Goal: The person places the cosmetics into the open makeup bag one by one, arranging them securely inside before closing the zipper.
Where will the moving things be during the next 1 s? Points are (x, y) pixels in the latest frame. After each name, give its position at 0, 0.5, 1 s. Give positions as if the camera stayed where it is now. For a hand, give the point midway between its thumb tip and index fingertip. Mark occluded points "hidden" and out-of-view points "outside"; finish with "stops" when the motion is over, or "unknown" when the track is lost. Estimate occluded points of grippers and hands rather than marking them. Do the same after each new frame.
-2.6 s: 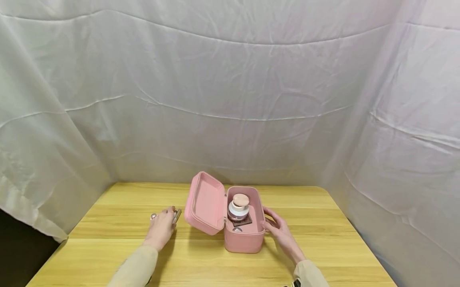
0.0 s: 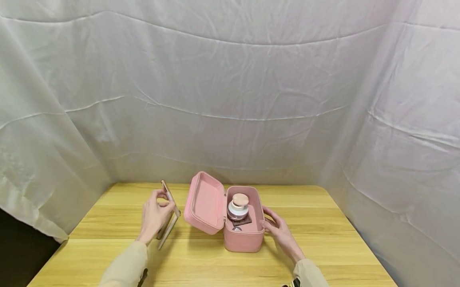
white cosmetic tube with rose-gold cap: (170, 196) (170, 182) (198, 176)
left hand: (171, 197) (171, 179) (198, 168)

